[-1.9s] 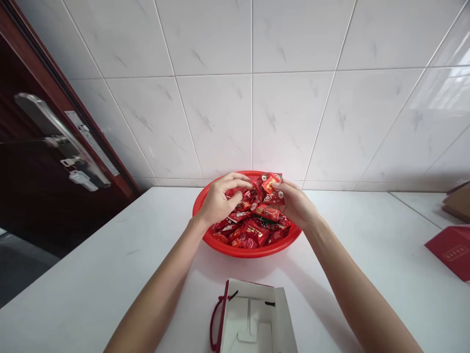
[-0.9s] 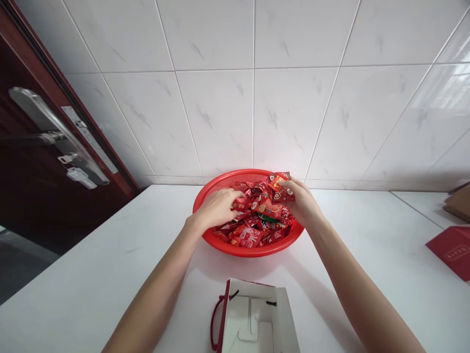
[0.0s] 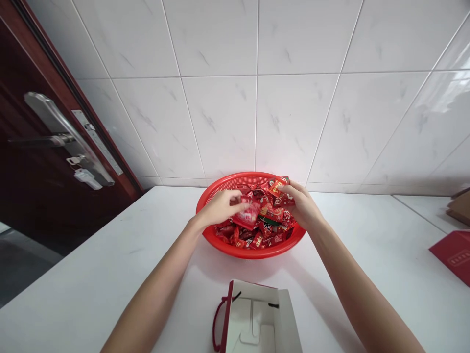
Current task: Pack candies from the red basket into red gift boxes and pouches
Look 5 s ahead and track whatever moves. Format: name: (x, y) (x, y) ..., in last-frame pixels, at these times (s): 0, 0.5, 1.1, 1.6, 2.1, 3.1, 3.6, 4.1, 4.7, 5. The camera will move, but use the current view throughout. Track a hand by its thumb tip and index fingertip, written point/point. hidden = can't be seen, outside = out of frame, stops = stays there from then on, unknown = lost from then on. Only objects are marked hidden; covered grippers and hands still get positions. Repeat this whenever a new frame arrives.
bunch of red wrapped candies: (280, 192) (275, 194) (285, 184) (303, 176) (306, 175) (295, 182) stops
pink candy packet: (248, 213) (241, 186) (259, 205) (263, 204) (222, 172) (256, 202) (258, 202) (260, 198) (259, 196) (255, 192)
left hand: (252, 208)/(241, 212) (242, 180)/(232, 190) (273, 209)/(262, 195) (272, 196)/(267, 199) (246, 179)/(245, 178) (264, 196)/(253, 182) (262, 193)/(252, 176) (267, 202)/(263, 185) (264, 202)/(260, 180) (259, 198)/(248, 167)
right hand: (276, 186)/(277, 188) (272, 190)/(269, 185) (283, 177)/(282, 178) (305, 168)/(302, 170) (304, 169)/(302, 172) (293, 175)/(295, 180) (291, 176)/(289, 177) stops

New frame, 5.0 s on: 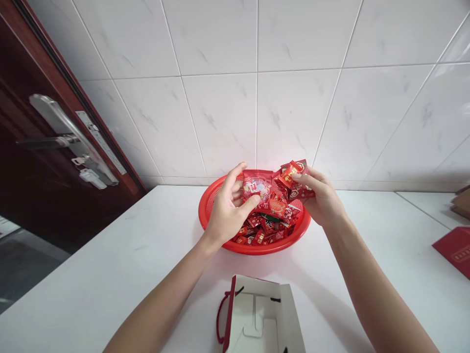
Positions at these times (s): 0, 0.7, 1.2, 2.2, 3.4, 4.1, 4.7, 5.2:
bunch of red wrapped candies: (294, 180) (280, 188) (280, 189) (273, 194) (272, 196) stops
pink candy packet: (256, 189) (251, 189) (231, 198) hidden (229, 200) stops
left hand: (261, 196)/(249, 165) (255, 192)/(255, 176) (227, 197)/(237, 189) (264, 198)/(263, 201) (234, 225)/(252, 229) (232, 214)/(248, 211) (232, 204)/(246, 201) (235, 200)/(248, 198)
right hand: (289, 174)/(290, 176) (276, 185)/(272, 182) (275, 187)/(274, 184) (265, 188)/(265, 193) (263, 193)/(263, 193) (264, 194)/(263, 195) (264, 193)/(264, 193) (266, 192)/(267, 192)

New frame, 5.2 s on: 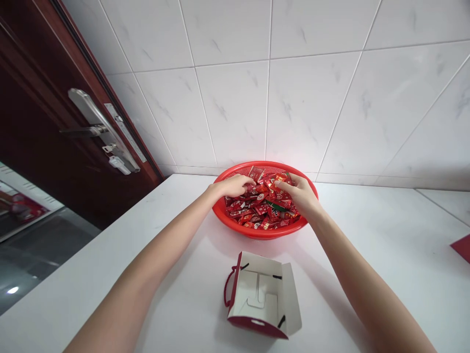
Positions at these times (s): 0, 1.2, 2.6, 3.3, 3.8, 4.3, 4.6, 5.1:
left hand: (243, 188)/(256, 187) (241, 226)/(244, 219) (249, 192)/(245, 188) (244, 185)/(250, 177) (242, 229)/(252, 217) (242, 226)/(243, 222) (243, 221)/(250, 215) (251, 200)/(254, 182)
right hand: (273, 180)/(274, 181) (264, 185)/(264, 185) (266, 184)/(269, 185) stops

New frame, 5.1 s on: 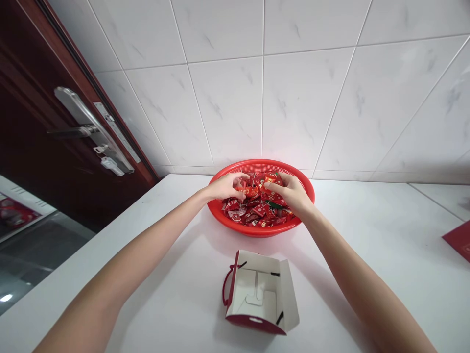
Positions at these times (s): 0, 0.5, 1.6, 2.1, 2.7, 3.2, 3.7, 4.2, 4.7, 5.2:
left hand: (248, 199)/(251, 181) (241, 200)/(250, 196) (231, 195)/(243, 195) (236, 193)/(246, 191) (248, 233)/(243, 224) (238, 208)/(248, 209) (235, 186)/(247, 187) (241, 211)/(248, 216) (255, 216)/(255, 211) (254, 198)/(255, 195)

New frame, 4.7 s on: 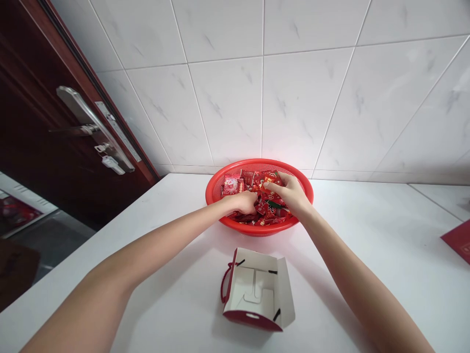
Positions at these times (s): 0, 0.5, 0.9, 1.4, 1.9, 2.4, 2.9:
small red wrapped candy: hidden (252, 196) (246, 186) (253, 181) (253, 182) (253, 183) (250, 187)
left hand: (254, 216)/(254, 210) (253, 197)/(254, 195) (253, 174)/(246, 187) (252, 171)/(253, 182) (266, 181)/(256, 187) (261, 181)/(257, 187) (259, 190)/(254, 197)
right hand: (263, 183)/(263, 183) (267, 177)/(271, 179) (263, 178)/(266, 180) (258, 180)/(261, 182) (255, 186)/(258, 183) (257, 188)/(257, 186) (255, 192)/(259, 194)

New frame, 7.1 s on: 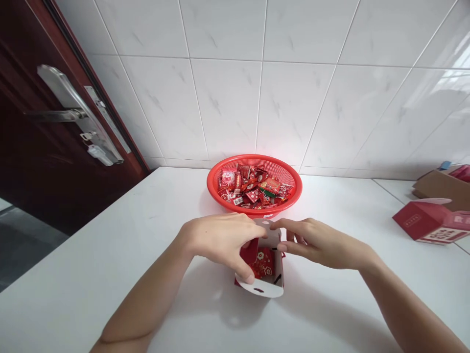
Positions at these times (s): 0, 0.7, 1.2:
right hand: (277, 243)/(269, 234) (275, 241)/(272, 229) (270, 262)/(268, 246)

